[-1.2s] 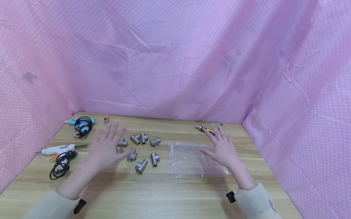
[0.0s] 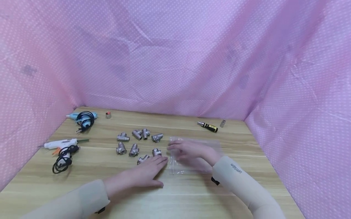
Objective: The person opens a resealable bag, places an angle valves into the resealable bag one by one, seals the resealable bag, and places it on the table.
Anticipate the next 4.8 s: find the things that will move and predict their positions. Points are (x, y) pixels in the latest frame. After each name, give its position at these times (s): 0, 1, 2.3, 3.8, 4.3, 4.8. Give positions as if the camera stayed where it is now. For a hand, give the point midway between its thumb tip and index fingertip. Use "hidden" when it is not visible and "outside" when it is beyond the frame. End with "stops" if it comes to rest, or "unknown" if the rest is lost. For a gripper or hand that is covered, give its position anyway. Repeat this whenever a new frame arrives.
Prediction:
clear resealable plastic bag: (195, 157) (195, 161) (196, 150) (195, 151) (197, 149) (197, 147)
left hand: (164, 174) (169, 167) (179, 156) (153, 150) (142, 164) (146, 159)
right hand: (171, 155) (182, 155) (197, 142) (186, 145) (188, 142) (189, 140)

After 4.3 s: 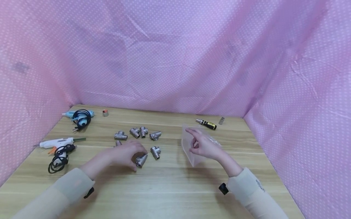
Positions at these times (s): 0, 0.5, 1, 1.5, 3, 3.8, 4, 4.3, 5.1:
silver angle valve: (141, 161) (143, 158) (160, 145) (175, 140) (201, 161) stops
silver angle valve: (156, 152) (156, 152) (156, 152) (156, 152) (156, 152) (156, 152) (155, 152) (155, 152) (155, 135)
left hand: (140, 163) (144, 158) (160, 147) (176, 140) (170, 141) (159, 153) (159, 155) (158, 156) (158, 138)

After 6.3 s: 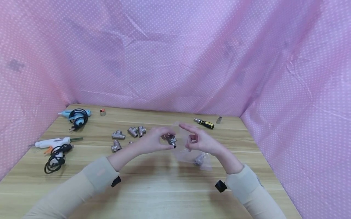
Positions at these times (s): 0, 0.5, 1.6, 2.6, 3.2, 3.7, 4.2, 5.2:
silver angle valve: (171, 140) (195, 160) (195, 160) (195, 160) (195, 160) (195, 160) (195, 160) hidden
silver angle valve: (131, 144) (131, 144) (131, 144) (135, 147) (146, 135) (163, 130) (175, 137) (192, 156)
left hand: (173, 142) (171, 140) (133, 145) (133, 148) (145, 136) (161, 131) (174, 137) (171, 138)

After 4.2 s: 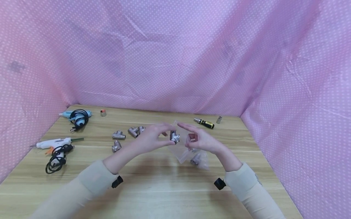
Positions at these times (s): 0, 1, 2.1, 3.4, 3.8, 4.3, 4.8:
silver angle valve: (174, 137) (192, 155) hidden hidden hidden hidden hidden
silver angle valve: (116, 146) (116, 146) (116, 146) (125, 138) (137, 132) (154, 129) (172, 138)
left hand: (174, 137) (170, 138) (119, 140) (125, 140) (136, 133) (155, 130) (173, 140)

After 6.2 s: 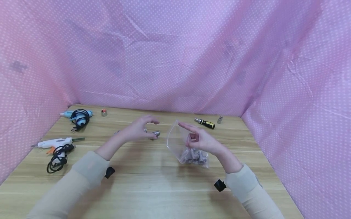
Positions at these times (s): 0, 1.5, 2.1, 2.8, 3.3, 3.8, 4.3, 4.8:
silver angle valve: (155, 134) (154, 135) (151, 128) (156, 129) (170, 141) (173, 148) (181, 156) (181, 156)
left hand: (156, 131) (150, 135) (148, 129) (151, 129) (166, 141) (169, 144) (169, 144) (146, 128)

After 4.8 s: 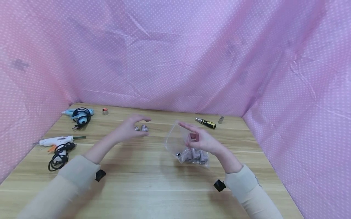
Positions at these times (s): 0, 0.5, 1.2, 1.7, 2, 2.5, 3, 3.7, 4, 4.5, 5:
silver angle valve: (135, 131) (135, 131) (135, 131) (138, 131) (140, 128) (142, 124) (151, 123) (171, 139) (172, 143) (174, 149) (174, 149)
left hand: (147, 128) (133, 128) (132, 131) (134, 131) (136, 129) (139, 124) (148, 124) (169, 140) (172, 145) (172, 145) (153, 134)

